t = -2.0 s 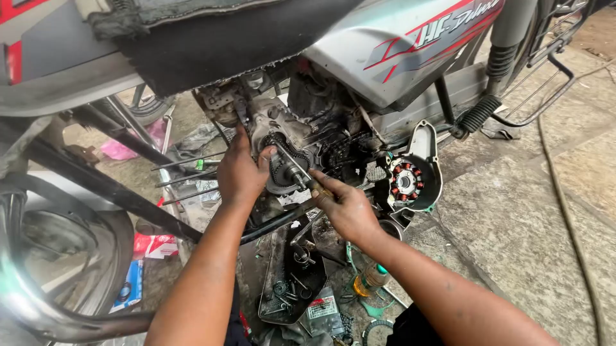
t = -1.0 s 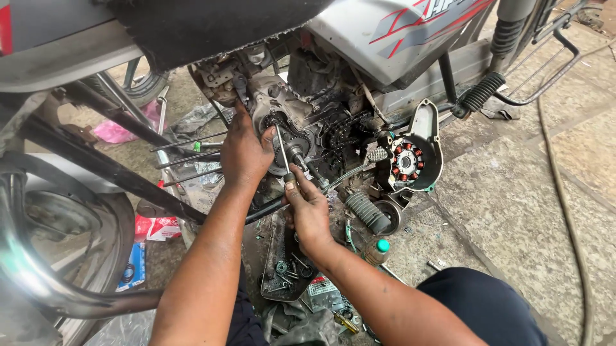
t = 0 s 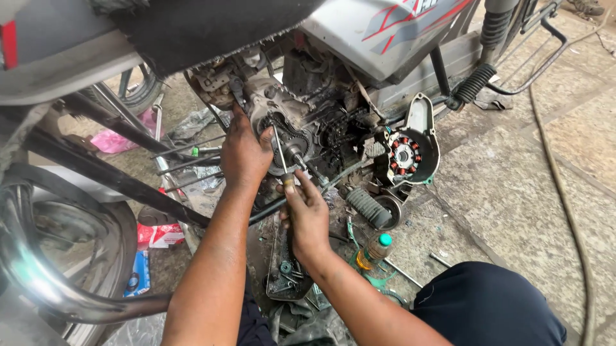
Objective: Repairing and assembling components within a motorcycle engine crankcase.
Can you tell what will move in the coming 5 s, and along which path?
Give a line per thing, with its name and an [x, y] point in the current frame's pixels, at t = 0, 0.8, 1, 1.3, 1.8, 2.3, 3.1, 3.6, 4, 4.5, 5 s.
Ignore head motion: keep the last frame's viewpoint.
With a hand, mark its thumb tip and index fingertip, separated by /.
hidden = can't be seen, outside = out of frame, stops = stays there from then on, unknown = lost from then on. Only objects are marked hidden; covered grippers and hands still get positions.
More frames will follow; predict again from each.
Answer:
yellow-handled screwdriver: [286, 174] [282, 176] [285, 175] [293, 174] [316, 142] [298, 171] [296, 150] [293, 154] [294, 150] [281, 149] [304, 141]
right hand: [289, 189]/[296, 170] [284, 192]/[289, 175] [290, 188]/[292, 172] [305, 176]/[296, 174] [318, 147]/[315, 133] [300, 182]/[305, 164] [302, 163]/[298, 145] [303, 178]/[298, 155] [304, 178]/[297, 157] [302, 168]/[282, 146] [326, 165]/[315, 140]

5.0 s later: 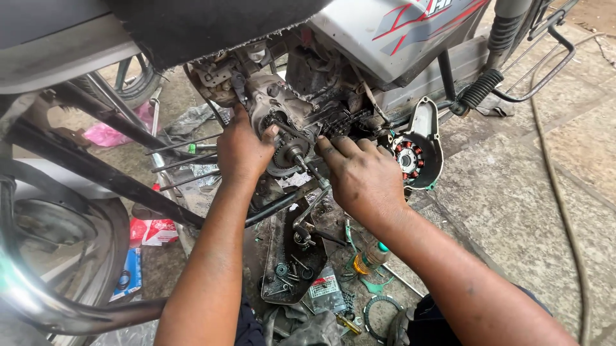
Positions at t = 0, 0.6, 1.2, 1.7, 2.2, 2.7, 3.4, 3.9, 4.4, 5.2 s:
left hand: [276, 130]/[235, 104] [273, 126]/[240, 107] [274, 124]/[246, 112] [278, 124]/[246, 105] [278, 126]/[243, 101] [269, 130]/[230, 108] [271, 129]/[229, 107] [276, 127]/[234, 108] stops
right hand: [332, 167]/[321, 140] [334, 177]/[311, 147] [329, 167]/[316, 144] [333, 162]/[320, 141] [331, 163]/[323, 138] [320, 161]/[307, 134] [321, 165]/[312, 137] [323, 169]/[313, 140] [315, 179]/[310, 149] [315, 173]/[309, 148]

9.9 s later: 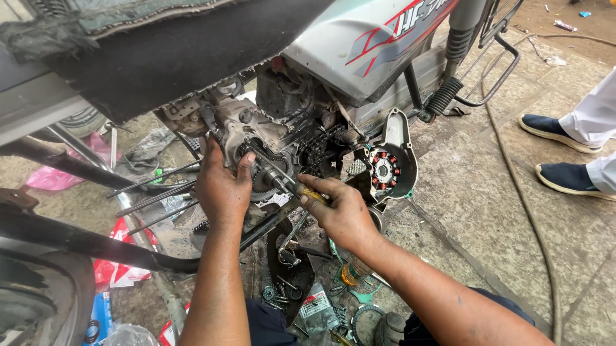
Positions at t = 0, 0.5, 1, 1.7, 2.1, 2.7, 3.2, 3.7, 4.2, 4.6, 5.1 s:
yellow-handled screwdriver: [295, 185] [294, 191] [292, 183] [302, 170] [350, 191] [394, 251] [357, 215] [341, 172] [323, 174] [329, 174] [316, 200]
left hand: [256, 156]/[208, 139] [256, 156]/[211, 138] [254, 155]/[211, 138] [257, 155]/[213, 140] [254, 157]/[250, 153] [248, 158]/[246, 157] [243, 152]/[234, 142] [240, 152]/[236, 148] [259, 157]/[259, 150] [292, 189]/[292, 181] [287, 225]/[283, 216]
right hand: [302, 201]/[300, 176] [299, 206]/[297, 185] [306, 202]/[296, 180] [310, 189]/[303, 163] [362, 206]/[357, 182] [403, 262]/[392, 238] [367, 234]/[351, 197] [328, 191]/[328, 181] [308, 189]/[305, 183] [304, 183]/[298, 175] [298, 214]/[295, 209]

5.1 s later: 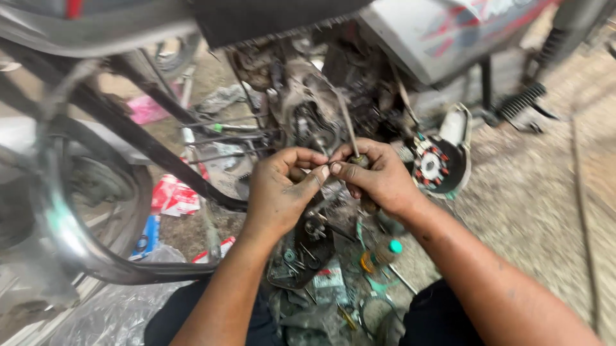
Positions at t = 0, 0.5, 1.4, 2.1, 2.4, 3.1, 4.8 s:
yellow-handled screwdriver: [357, 156] [536, 259] [315, 136] [327, 113] [326, 113] [327, 111] hidden
left hand: [326, 171]/[324, 163] [334, 192]/[336, 189] [290, 139]/[289, 130] [296, 119]/[265, 98] stops
right hand: [337, 164]/[336, 160] [507, 251]/[504, 247] [295, 136]/[292, 131] [305, 112]/[311, 109] [304, 116]/[308, 110] [303, 116]/[312, 111] [343, 310]/[348, 306]

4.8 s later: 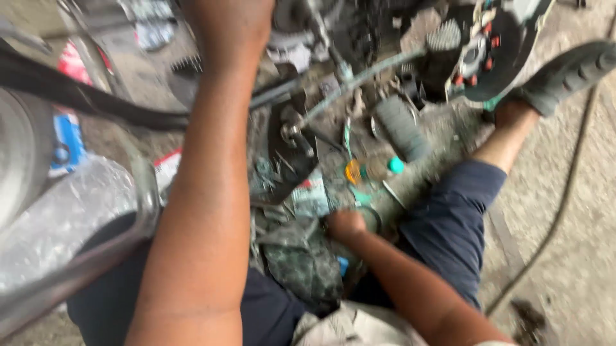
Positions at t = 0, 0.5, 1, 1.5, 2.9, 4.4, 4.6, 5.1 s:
small yellow-handled pliers: hidden [320, 169] outside outside outside outside outside outside
right hand: [330, 232]/[334, 228] [333, 197]/[314, 183] outside outside outside outside outside outside

